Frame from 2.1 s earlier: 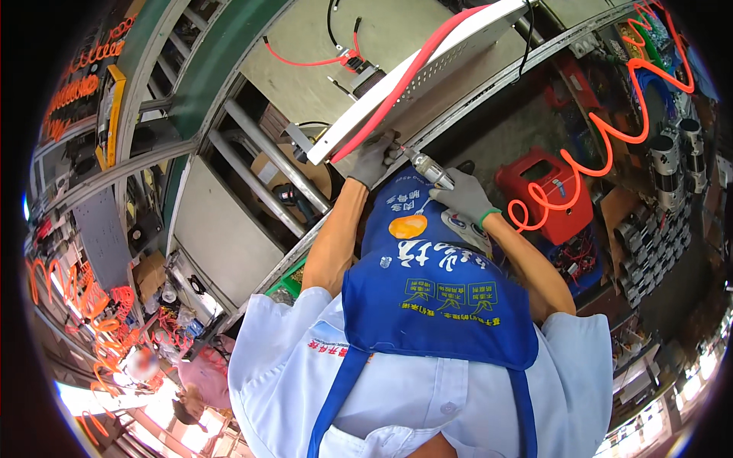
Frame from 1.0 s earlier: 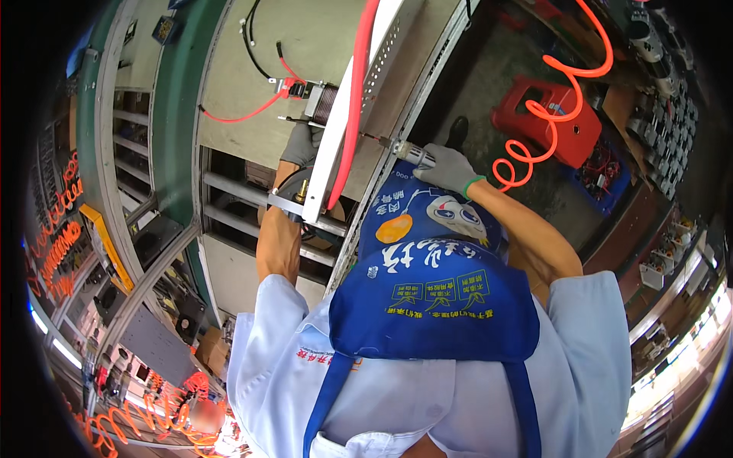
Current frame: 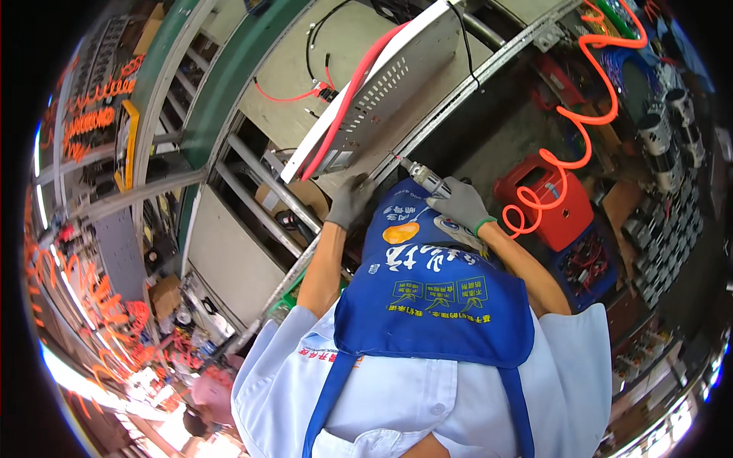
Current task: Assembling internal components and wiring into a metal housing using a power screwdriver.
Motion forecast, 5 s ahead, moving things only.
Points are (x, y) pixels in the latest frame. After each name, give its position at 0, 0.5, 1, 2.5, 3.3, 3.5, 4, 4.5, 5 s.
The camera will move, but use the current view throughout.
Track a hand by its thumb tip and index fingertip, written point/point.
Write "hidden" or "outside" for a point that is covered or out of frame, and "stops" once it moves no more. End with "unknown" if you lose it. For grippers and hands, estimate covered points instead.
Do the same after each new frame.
silver pneumatic screwdriver: (427, 179) (443, 177) (435, 171) (414, 156) (414, 155) (415, 154) (411, 154) (393, 174) (390, 176)
left hand: (358, 180)/(363, 177) (391, 147)/(401, 141) (390, 136)/(398, 138) (388, 129)/(397, 131) (387, 126)/(396, 132) (386, 125)/(395, 130) (383, 125)/(393, 131) (363, 150)/(371, 150) (359, 149)/(372, 151)
right hand: (432, 201)/(444, 193) (450, 201)/(460, 191) (442, 196)/(450, 186) (411, 172)/(423, 165) (413, 172)/(424, 165) (413, 170)/(425, 165) (409, 173)/(422, 168) (393, 193)/(404, 185) (391, 193)/(402, 188)

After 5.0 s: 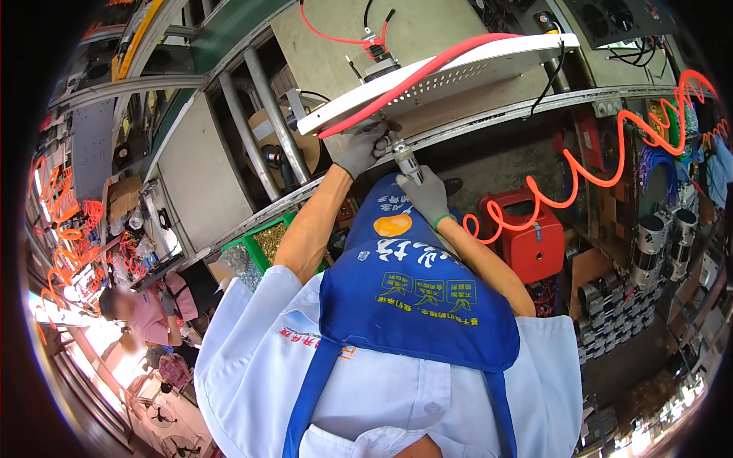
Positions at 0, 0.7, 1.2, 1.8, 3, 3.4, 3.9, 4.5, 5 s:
silver pneumatic screwdriver: (405, 161) (408, 165) (409, 163) (411, 161) (477, 172) (585, 147) (615, 109) (628, 126) (628, 126)
left hand: (385, 121)/(397, 128) (385, 123)/(394, 128) (388, 125)/(396, 130) (389, 129)/(395, 133) (395, 144)/(399, 140) (393, 143)/(396, 134) (475, 121)/(473, 126) (586, 129)/(575, 130) (649, 166)/(642, 162)
right hand: (400, 179)/(411, 177) (396, 180)/(409, 176) (399, 179)/(411, 176) (398, 181)/(412, 178) (475, 202)/(484, 198) (580, 150)/(585, 159) (589, 121)/(589, 118) (640, 155)/(640, 159) (659, 162)/(653, 161)

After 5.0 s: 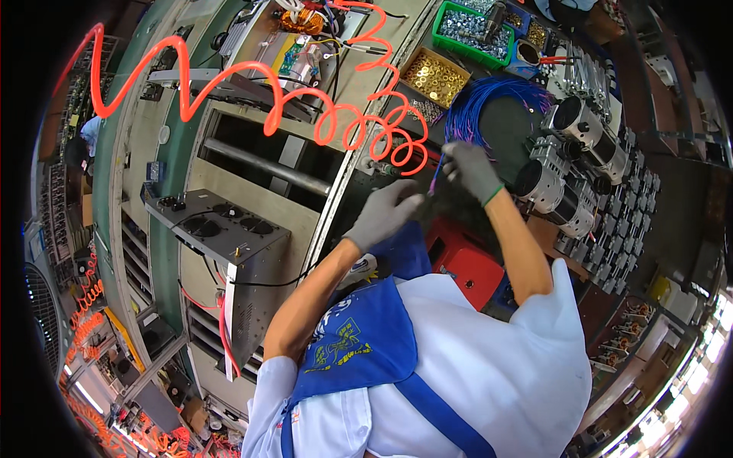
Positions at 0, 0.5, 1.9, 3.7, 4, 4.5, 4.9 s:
thin blue wire: (438, 172) (385, 201) (187, 361) (213, 320) stops
left hand: (413, 196)/(411, 194) (358, 240)/(362, 247) (199, 379)/(204, 372) (230, 351)/(234, 349) (227, 350)/(231, 348) (229, 352)/(234, 350) (233, 352)/(237, 350)
right hand: (446, 145)/(442, 151) (425, 132)/(427, 126) (445, 144)/(450, 142) (243, 354)/(249, 354) stops

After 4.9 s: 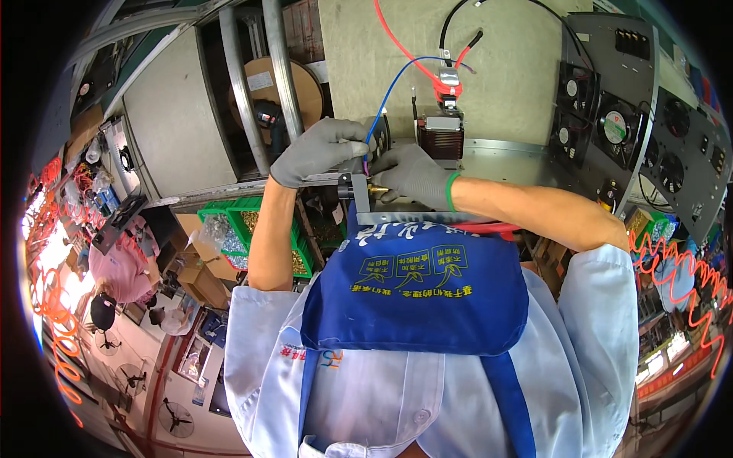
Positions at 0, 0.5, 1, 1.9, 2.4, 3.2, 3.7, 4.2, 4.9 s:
thin blue wire: (394, 80) (388, 79) (386, 75) (381, 71) (386, 71) (387, 76) (382, 56) (378, 72) (376, 69)
small silver wrench: hidden hidden hidden hidden hidden hidden outside (384, 143) (377, 139)
left hand: (362, 150)/(365, 150) (364, 148)/(368, 148) (363, 147)/(366, 146) (359, 140)/(366, 143) (359, 140)/(368, 144) (361, 142)/(369, 147) (362, 113)/(373, 110) (361, 133)/(370, 138) (353, 133)/(363, 140)
right hand: (374, 179)/(372, 177) (379, 173)/(382, 177) (392, 177)/(381, 176) (375, 181)/(370, 169) (371, 172)/(371, 171) unknown

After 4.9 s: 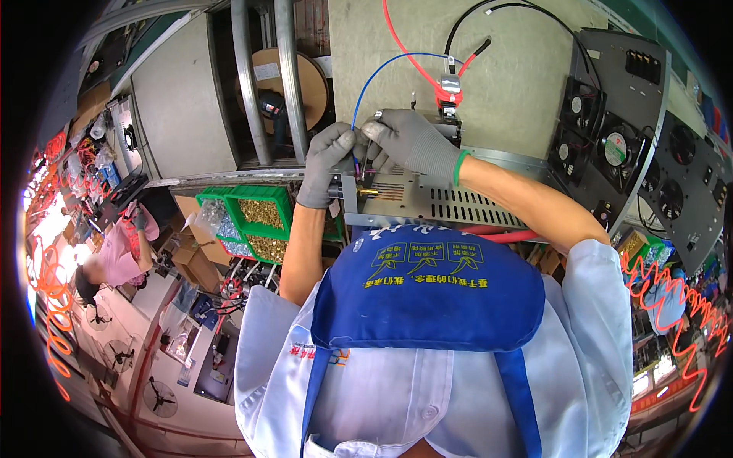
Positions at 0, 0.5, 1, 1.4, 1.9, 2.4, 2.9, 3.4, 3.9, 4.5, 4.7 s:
thin blue wire: (379, 70) (375, 73) (375, 74) (378, 68) (374, 65) (375, 67) (325, 151) stops
small silver wrench: (372, 142) (378, 138) (358, 173) (362, 146) (367, 143) (369, 140) hidden hidden hidden hidden hidden
red cable with ring terminal: (400, 44) (400, 44) (400, 44) (400, 44) (400, 44) (400, 44) (400, 44) (357, 48) (309, 110) (372, 121) (378, 124)
left hand: (349, 134)/(360, 141) (349, 135)/(359, 142) (351, 135)/(360, 140) (345, 132)/(355, 139) (343, 136)/(353, 145) (343, 143)/(350, 152) (381, 91)/(387, 100) (385, 44)/(392, 43) (357, 100)/(363, 94) (384, 120)/(386, 109) (389, 117)/(390, 107)
right hand: (368, 129)/(368, 143) (378, 120)/(376, 133) (353, 182)/(366, 170) (355, 155)/(362, 151) (363, 141)/(368, 148) (364, 136)/(369, 148) unknown

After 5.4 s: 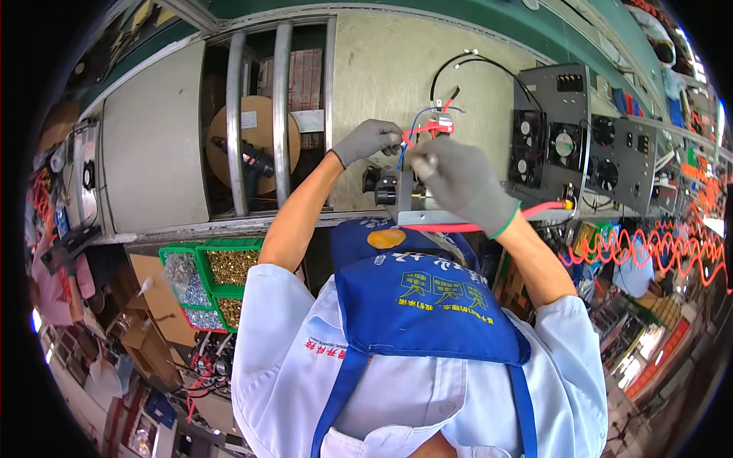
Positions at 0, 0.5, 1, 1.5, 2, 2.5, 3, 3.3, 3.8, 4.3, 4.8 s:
red cable with ring terminal: (408, 139) (418, 141) (448, 145) (447, 145) (448, 142) (444, 140) (432, 136) (422, 134) (399, 122) (405, 128) (401, 122)
left hand: (401, 141)/(403, 143) (419, 141)/(412, 136) (438, 143)/(441, 137) (438, 148)/(441, 139) (437, 147)/(435, 139) (436, 135)/(435, 130) (428, 130)/(427, 128) (419, 127)/(419, 125) (396, 120)/(398, 116) (402, 127)/(401, 131) (390, 119)/(394, 115)
right hand: (430, 147)/(432, 143) (461, 149)/(456, 147) (500, 151)/(485, 148) (494, 156)/(495, 170) (474, 178)/(479, 191) (444, 184)/(456, 193) (425, 180)/(431, 184) (421, 177)/(426, 186) (411, 171)/(412, 171) (417, 174)/(418, 176) (448, 189)/(449, 179)

